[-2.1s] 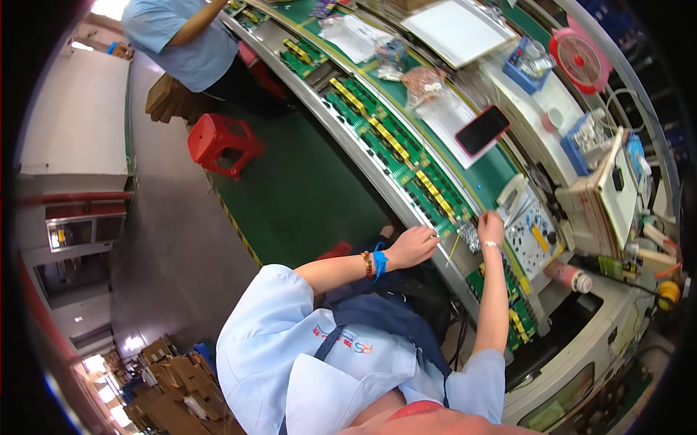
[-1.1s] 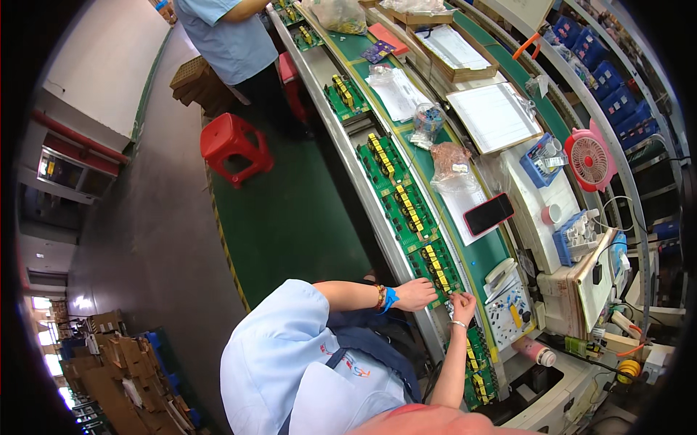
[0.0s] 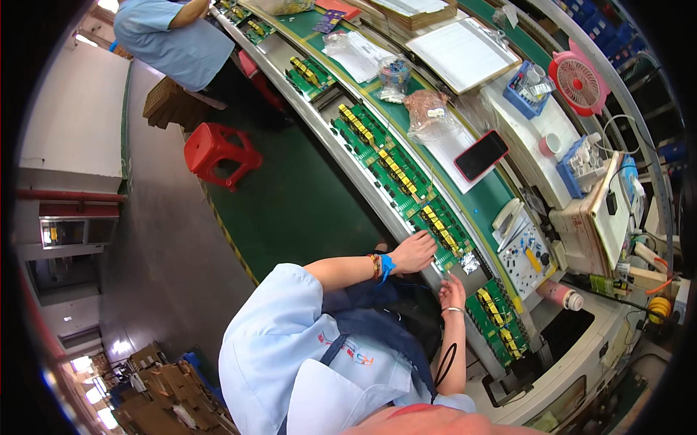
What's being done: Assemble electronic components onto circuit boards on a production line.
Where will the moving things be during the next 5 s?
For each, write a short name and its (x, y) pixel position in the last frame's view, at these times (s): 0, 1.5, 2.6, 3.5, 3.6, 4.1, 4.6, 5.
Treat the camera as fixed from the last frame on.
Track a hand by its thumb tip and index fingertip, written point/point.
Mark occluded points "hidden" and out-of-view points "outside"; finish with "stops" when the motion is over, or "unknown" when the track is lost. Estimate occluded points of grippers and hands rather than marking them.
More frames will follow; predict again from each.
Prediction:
green circuit board with yellow transformers: (509, 341) (509, 341) (515, 350) (521, 363) (522, 366) (536, 373) stops
green circuit board with yellow transformers: (441, 232) (441, 232) (441, 232) (447, 246) (448, 245) (457, 258) (461, 265) (459, 266)
left hand: (432, 259)/(432, 250) (429, 266)/(441, 258) (424, 261)/(436, 256) (429, 232)/(436, 218) (432, 232)/(438, 220) (443, 243)/(448, 232) (446, 242)/(440, 229) (446, 245)/(441, 232)
right hand: (449, 281)/(451, 273) (442, 265)/(439, 258) (503, 338)/(526, 343) (512, 361)/(539, 362) (513, 365)/(539, 366) (510, 334)/(520, 330) (438, 278)/(442, 270) (434, 277)/(440, 271)

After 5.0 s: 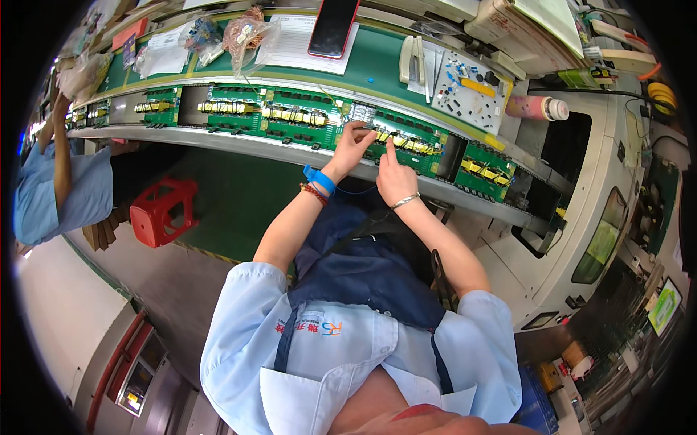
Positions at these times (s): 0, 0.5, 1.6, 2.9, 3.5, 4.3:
green circuit board with yellow transformers: (406, 142) (408, 144) (410, 143) (411, 146) (417, 148) (422, 149)
left hand: (375, 134)/(363, 124) (376, 138)/(364, 128) (363, 181)/(370, 167) (380, 134)/(383, 127) (402, 115)/(408, 116) (405, 132)/(410, 118)
right hand: (385, 172)/(387, 162) (384, 172)/(388, 167) (428, 198)/(426, 193) (447, 142)/(442, 138) (442, 131)/(430, 129) (446, 144)/(445, 130)

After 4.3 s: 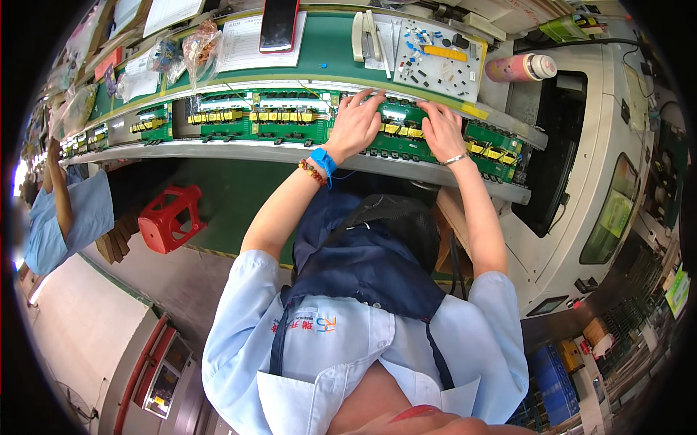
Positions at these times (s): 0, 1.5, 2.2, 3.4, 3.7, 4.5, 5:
green circuit board with yellow transformers: (401, 129) (412, 131) (412, 132) (422, 134) stops
left hand: (378, 114)/(382, 99) (378, 112)/(382, 98) (360, 137)/(367, 126) (332, 162)/(338, 153) (311, 165)/(316, 155) (317, 152)/(319, 137) (323, 156)/(326, 137)
right hand: (425, 121)/(422, 106) (460, 150)/(458, 136) (446, 119)/(445, 108) (452, 124)/(454, 111) (354, 83)/(354, 74) (352, 136)/(348, 135) (344, 138)/(341, 135)

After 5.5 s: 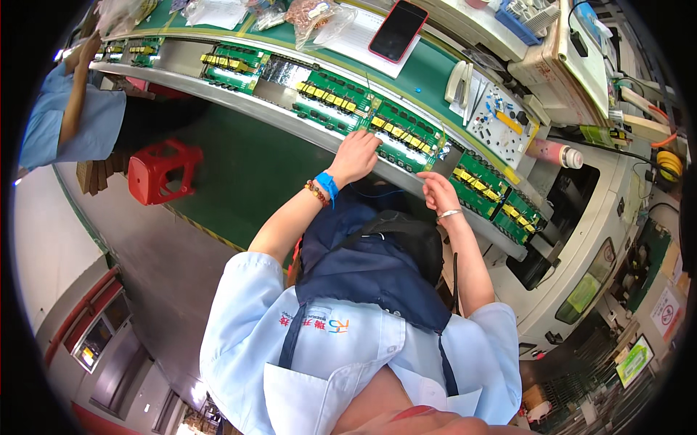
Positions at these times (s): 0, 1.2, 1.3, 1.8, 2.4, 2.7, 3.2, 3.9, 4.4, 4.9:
left hand: (373, 153)/(378, 142) (404, 119)/(406, 119) (405, 116)/(408, 116) (379, 120)/(390, 113) (377, 158)/(385, 150) (372, 168)/(378, 161) (370, 171)/(372, 163) (356, 169)/(358, 164) (330, 165)/(330, 166) (322, 172)/(321, 180)
right hand: (427, 179)/(418, 175) (423, 128)/(413, 126) (427, 125)/(418, 121) (512, 212)/(511, 204) (505, 198)/(500, 198) (503, 183)/(505, 181) (543, 89)/(544, 79) (541, 122)/(547, 112) (448, 46)/(447, 35) (385, 63)/(374, 47)

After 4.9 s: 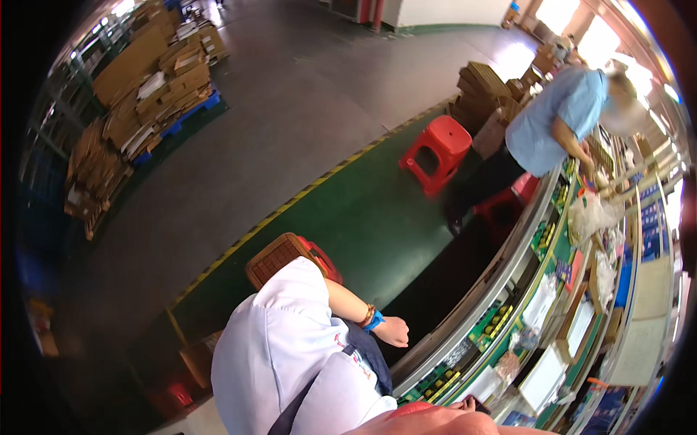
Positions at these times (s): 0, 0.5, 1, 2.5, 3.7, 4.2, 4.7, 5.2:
left hand: (405, 348)/(397, 341) (391, 371)/(385, 362) (385, 378)/(376, 370) (367, 336)/(363, 331) (381, 335)/(376, 332) (367, 362)/(362, 361) (347, 415)/(347, 414) (334, 417)/(338, 421)
right hand: (461, 406)/(472, 402) outside (370, 424)/(381, 424) (407, 341)/(415, 330) (417, 338)/(425, 324) (363, 402)/(370, 399) (304, 419)/(309, 419) (318, 421)/(327, 422)

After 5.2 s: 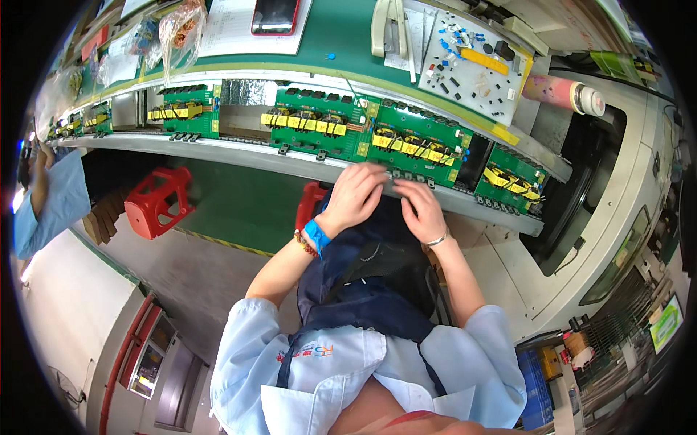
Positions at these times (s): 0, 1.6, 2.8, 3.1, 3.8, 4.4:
left hand: (381, 185)/(386, 176) (385, 236)/(388, 233) (382, 242)/(384, 240) unknown

